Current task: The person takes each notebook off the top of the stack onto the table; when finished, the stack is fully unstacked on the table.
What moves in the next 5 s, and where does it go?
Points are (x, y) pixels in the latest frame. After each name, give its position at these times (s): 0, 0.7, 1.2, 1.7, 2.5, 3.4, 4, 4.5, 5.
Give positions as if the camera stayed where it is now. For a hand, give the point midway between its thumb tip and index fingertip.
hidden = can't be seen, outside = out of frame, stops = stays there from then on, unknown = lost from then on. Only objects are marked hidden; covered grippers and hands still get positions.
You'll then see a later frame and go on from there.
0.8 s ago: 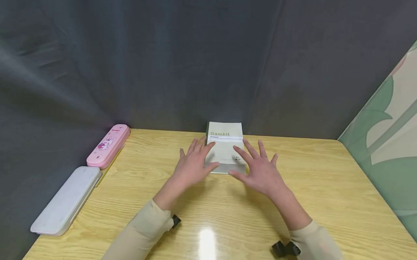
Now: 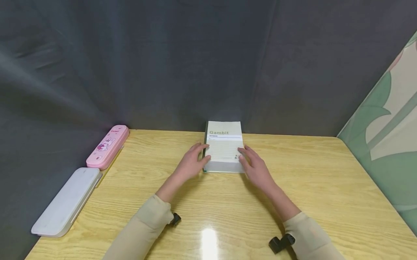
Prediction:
beige Gambit notebook: (224, 142) (224, 142) (223, 142) (222, 141) (212, 145) (181, 146) (161, 150) (151, 150) (145, 151)
left hand: (214, 150) (213, 150) (211, 149) (208, 149) (197, 154) (167, 157) (146, 158) (135, 158) (128, 159)

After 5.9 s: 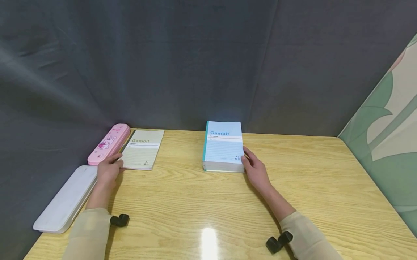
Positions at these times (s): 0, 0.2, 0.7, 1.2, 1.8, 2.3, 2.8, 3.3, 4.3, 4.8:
blue Gambit notebook: (223, 142) (223, 142) (223, 142) (223, 142) (223, 142) (223, 142) (223, 142) (225, 142) (222, 142) (215, 145)
left hand: (125, 158) (126, 157) (127, 153) (149, 148) (180, 147) (201, 148) (213, 150) (212, 150) (206, 150) (197, 149)

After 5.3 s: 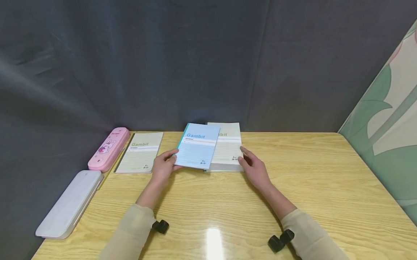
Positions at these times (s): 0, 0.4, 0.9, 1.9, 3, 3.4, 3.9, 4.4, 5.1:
blue Gambit notebook: (197, 146) (186, 148) (179, 151) (177, 152) stops
beige Gambit notebook: (225, 143) (225, 143) (225, 143) (225, 143) (221, 143) (214, 145) (212, 146) (212, 146) (217, 148)
stack of Gambit notebooks: (223, 149) (223, 149) (223, 149) (223, 149) (223, 149) (216, 151) stops
left hand: (181, 153) (172, 156) (165, 160) (167, 158) (207, 154) (202, 156) (199, 153) stops
right hand: (245, 152) (245, 153) (245, 152) (245, 152) (245, 153) (238, 156) (236, 155) (237, 157) (242, 157)

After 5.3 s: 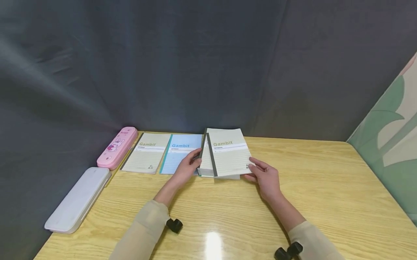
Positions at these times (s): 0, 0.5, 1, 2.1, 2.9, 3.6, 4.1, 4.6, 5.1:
beige Gambit notebook: (229, 152) (252, 156) (261, 157) stops
beige Gambit notebook: (207, 155) (207, 155) (207, 155) (207, 155) (207, 155) (221, 148) (223, 150) (226, 152) (243, 153)
right hand: (255, 162) (275, 169) (284, 170) (282, 169) (260, 162) (238, 161) (243, 160) (250, 160) (267, 163)

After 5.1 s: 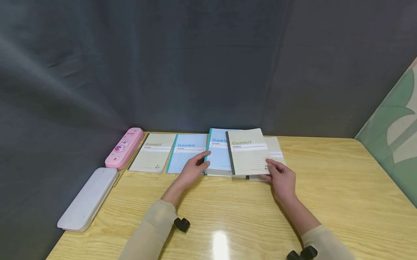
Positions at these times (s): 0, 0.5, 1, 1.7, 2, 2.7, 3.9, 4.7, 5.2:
beige Gambit notebook: (248, 152) (274, 155) (284, 157) (299, 159) (305, 159) stops
right hand: (273, 162) (297, 164) (307, 167) (323, 170) (328, 171) (333, 171) (327, 165) (254, 159) (247, 159)

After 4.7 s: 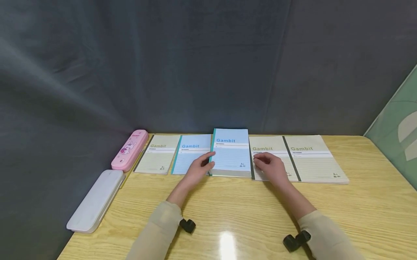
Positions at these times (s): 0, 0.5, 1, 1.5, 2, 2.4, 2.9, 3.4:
blue Gambit notebook: (231, 149) (230, 150) (233, 150) (237, 152) (248, 153) (257, 153) (272, 153) (288, 154)
right hand: (259, 159) (252, 158) (255, 157) (260, 158) (270, 159) (280, 160) (295, 161) (310, 162)

